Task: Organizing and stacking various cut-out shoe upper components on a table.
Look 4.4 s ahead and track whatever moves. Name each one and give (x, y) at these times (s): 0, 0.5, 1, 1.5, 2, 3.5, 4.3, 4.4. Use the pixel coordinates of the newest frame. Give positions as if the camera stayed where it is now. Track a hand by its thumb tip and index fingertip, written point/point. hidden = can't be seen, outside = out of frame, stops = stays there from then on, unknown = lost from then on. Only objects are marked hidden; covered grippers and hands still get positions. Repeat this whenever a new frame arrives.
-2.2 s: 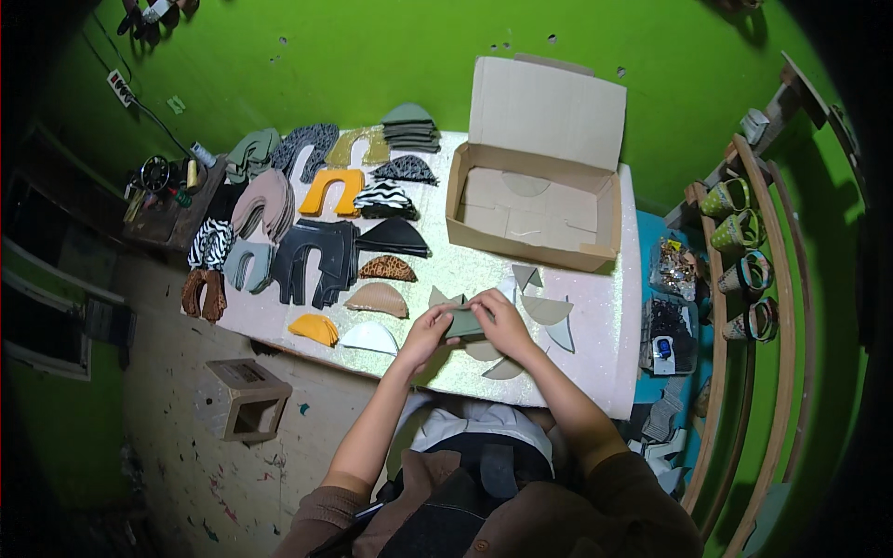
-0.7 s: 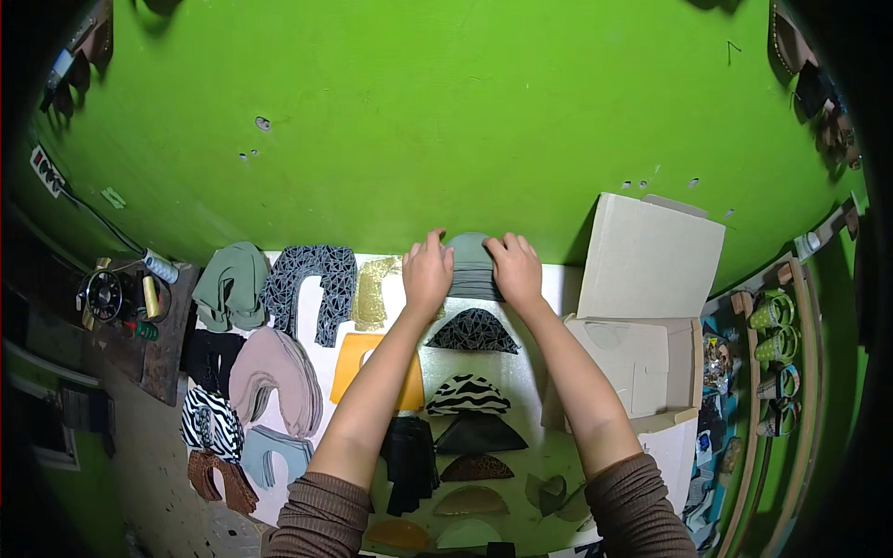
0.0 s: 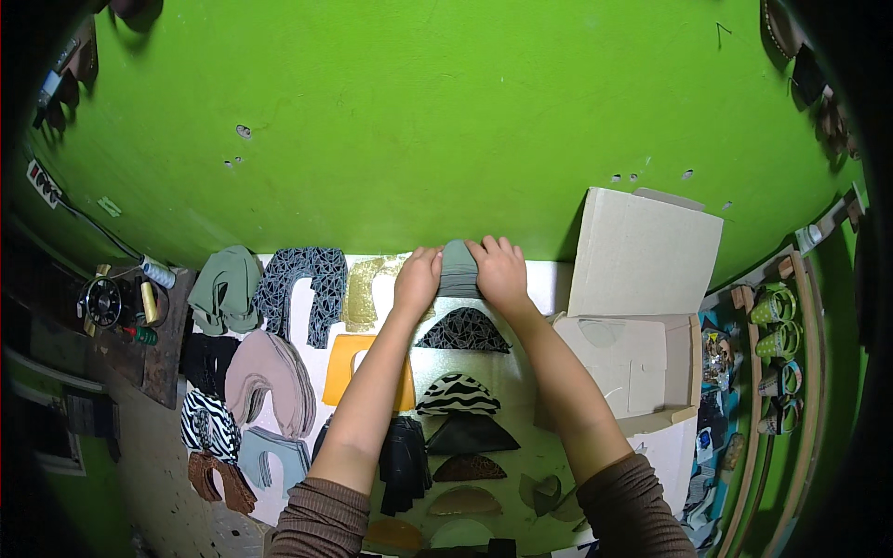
small bunch of green half-moon cut-outs: hidden hidden hidden (543, 485) (548, 480) (562, 487) (557, 490) (555, 484)
green half-moon cut-out with tan backing: (607, 437) (607, 437) (607, 437) (607, 437) (607, 437) (606, 439) (573, 495) (570, 492)
left hand: (440, 253)/(442, 249) (440, 250)/(436, 243) (521, 421)/(523, 400) (546, 500)/(539, 473) (532, 479)/(533, 462) (539, 484)/(540, 472) (534, 474)/(542, 468) (536, 471)/(544, 467)
right hand: (482, 259)/(470, 242) (484, 257)/(472, 242) (529, 426)/(523, 413) (586, 492)/(583, 480) (590, 507)/(585, 499) (592, 438)/(591, 431) (576, 487)/(569, 481) (572, 491)/(563, 486)

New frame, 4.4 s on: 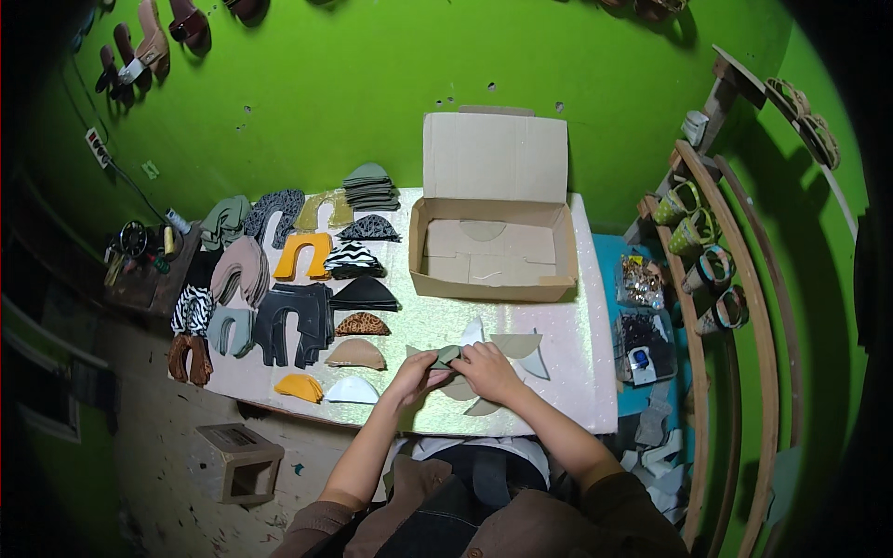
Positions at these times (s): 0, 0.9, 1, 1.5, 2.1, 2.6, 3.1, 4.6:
small bunch of green half-moon cut-outs: (445, 359) (458, 344) (464, 345) (465, 328) (450, 347) (428, 359) (438, 344) (438, 344)
green half-moon cut-out with tan backing: (449, 354) (461, 332) (470, 337) (474, 316) hidden hidden hidden hidden
green half-moon cut-out with tan backing: (481, 229) (481, 229) (481, 229) (479, 239) (479, 285) (449, 358) (415, 354) (470, 341)
left hand: (434, 353)/(445, 354) (451, 349)/(453, 349) (453, 350)/(456, 341) (452, 348)/(462, 327) (442, 362)/(446, 342) (426, 355)/(427, 348) (404, 352)/(408, 352) (459, 344)/(465, 345)
right hand: (466, 373)/(455, 364) (477, 361)/(457, 354) (487, 325)/(470, 315) (488, 253)/(471, 240) (486, 269)/(469, 262) (445, 352)/(447, 345) (413, 360)/(422, 349) (471, 352)/(474, 349)

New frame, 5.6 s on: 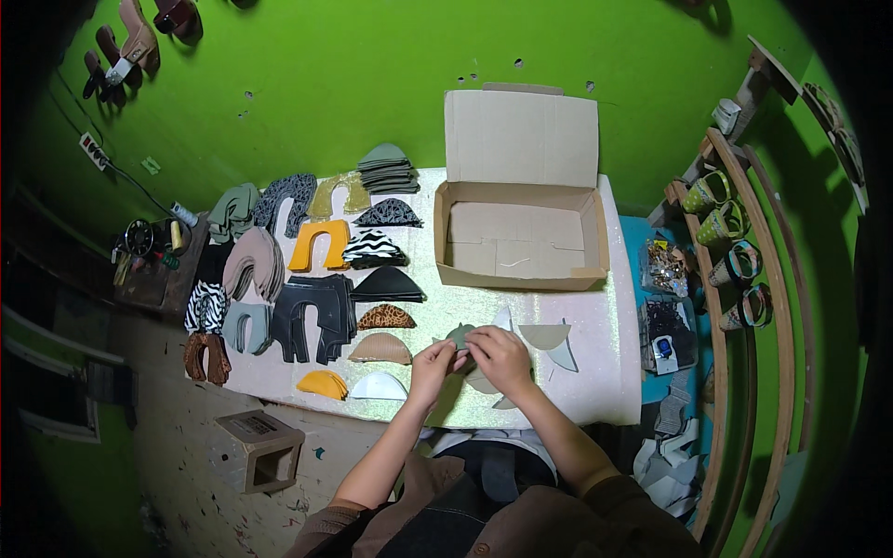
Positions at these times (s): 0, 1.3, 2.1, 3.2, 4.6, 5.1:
green half-moon cut-out with tan backing: (462, 338) (376, 182) (385, 161) stops
left hand: (451, 343)/(457, 340) (358, 196)/(361, 195) (377, 173)/(378, 167) (441, 339)/(443, 328) (469, 343)/(462, 326) (443, 347)/(441, 338)
right hand: (472, 343)/(472, 337) (394, 190)/(395, 193) (406, 172)/(398, 160) (480, 324)/(471, 312) (494, 349)/(490, 342) (465, 341)/(463, 344)

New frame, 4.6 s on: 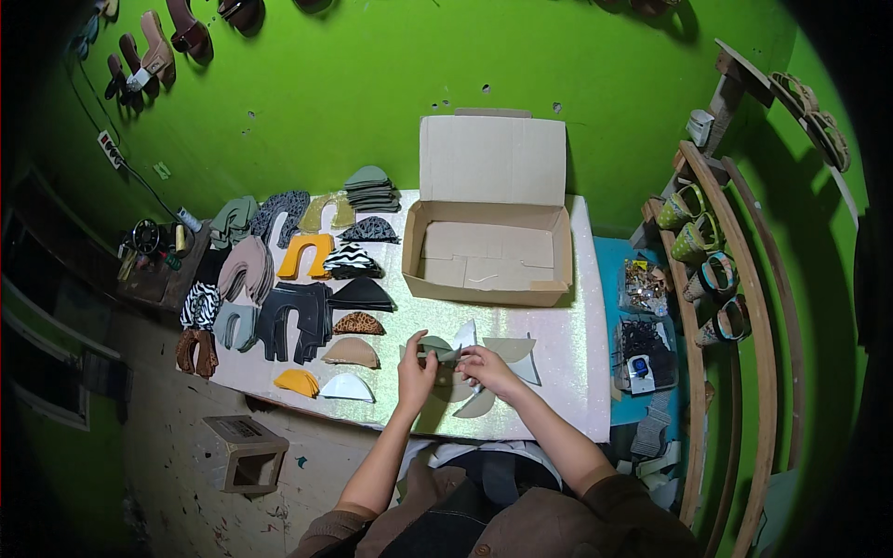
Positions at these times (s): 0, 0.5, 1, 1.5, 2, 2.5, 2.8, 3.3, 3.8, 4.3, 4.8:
small bunch of green half-moon cut-outs: (438, 349) (428, 353) (439, 353) (441, 354) (455, 360) (426, 336) (389, 279) (366, 183) (373, 186) (367, 179) (364, 176)
left hand: (434, 354)/(429, 337) (410, 357)/(409, 348) (424, 351)/(420, 347) (424, 349)/(424, 345) (440, 348)/(439, 348) (402, 335)/(410, 336) (364, 284)/(371, 276) (356, 190)/(355, 184) (361, 190)/(365, 189) (353, 192)/(358, 183) (402, 286)/(401, 283)
right hand: (459, 362)/(457, 355) (431, 352)/(430, 356) (448, 357)/(455, 345) (451, 351)/(455, 348) (449, 365)/(453, 361) (442, 334)/(432, 335) (409, 277)/(406, 281) (386, 183)/(380, 179) (392, 191)/(382, 182) (390, 187)/(381, 177) (420, 289)/(405, 276)

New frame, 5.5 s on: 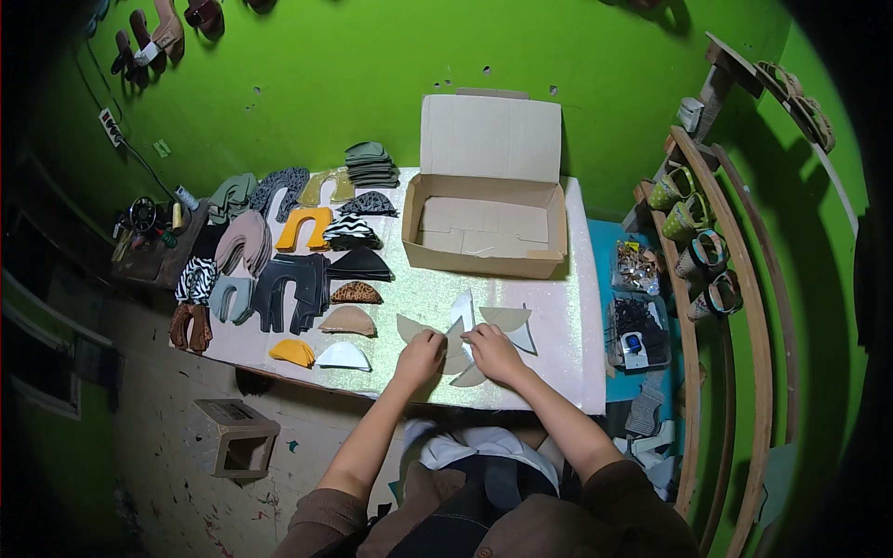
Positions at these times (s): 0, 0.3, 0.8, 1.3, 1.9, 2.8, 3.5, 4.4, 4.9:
green half-moon cut-out with tan backing: (455, 339) (452, 337) (420, 330) (388, 316) (408, 328) (472, 336) (468, 346) (407, 298) (365, 192)
green half-moon cut-out with tan backing: (456, 363) (456, 363) (456, 363) (452, 361) (448, 358) (481, 332) (472, 345) (409, 298) (367, 193)
left hand: (446, 355)/(443, 339) (447, 354)/(445, 341) (415, 332)/(417, 330) (379, 318)/(385, 316) (400, 335)/(406, 333) (444, 327)/(458, 345) (446, 320)/(468, 337) (398, 309)/(403, 314) (352, 202)/(354, 209)
right hand: (474, 348)/(464, 337) (467, 349)/(456, 332) (433, 325)/(433, 319) (430, 335)/(430, 328) (454, 371)/(451, 355) (495, 331)/(483, 317) (480, 346)/(460, 329) (421, 301)/(415, 288) (382, 196)/(385, 190)

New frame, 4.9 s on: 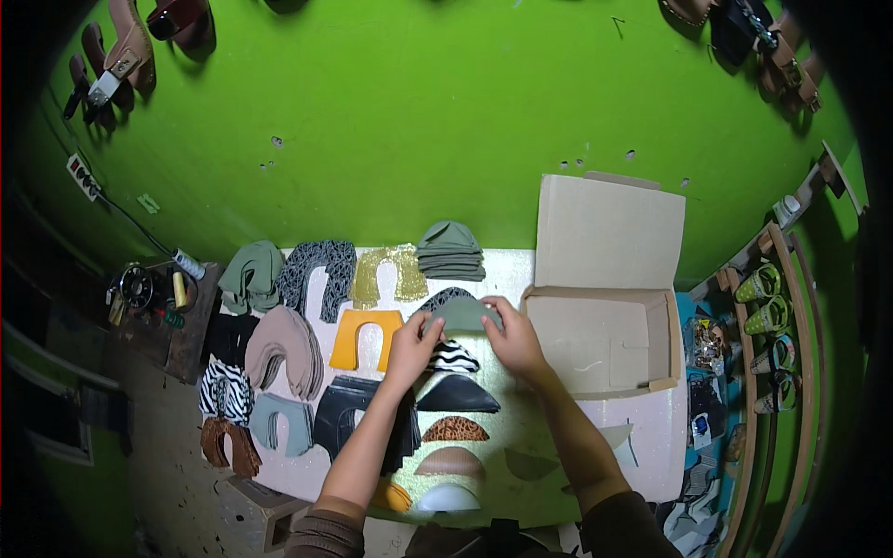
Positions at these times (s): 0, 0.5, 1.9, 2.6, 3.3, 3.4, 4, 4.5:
green half-moon cut-out with tan backing: (463, 314) (448, 241) stops
green half-moon cut-out with tan backing: (466, 315) (449, 242) stops
green half-moon cut-out with tan backing: (615, 435) (615, 435) (615, 435) (606, 435) (602, 425) (604, 426) (559, 493) (502, 480)
left hand: (441, 320)/(440, 325) (437, 243)/(428, 240) (541, 431)/(546, 421) (579, 467)/(577, 458) (559, 476)/(556, 467) (557, 479)/(556, 469) (539, 476)/(531, 479) (476, 468)/(481, 464)
right hand: (485, 318)/(485, 305) (471, 240)/(472, 235) (531, 458)/(533, 440) (591, 442)/(591, 419) (594, 423)/(594, 419) (595, 423)/(595, 420) (551, 481)/(547, 473) (528, 470)/(529, 455)

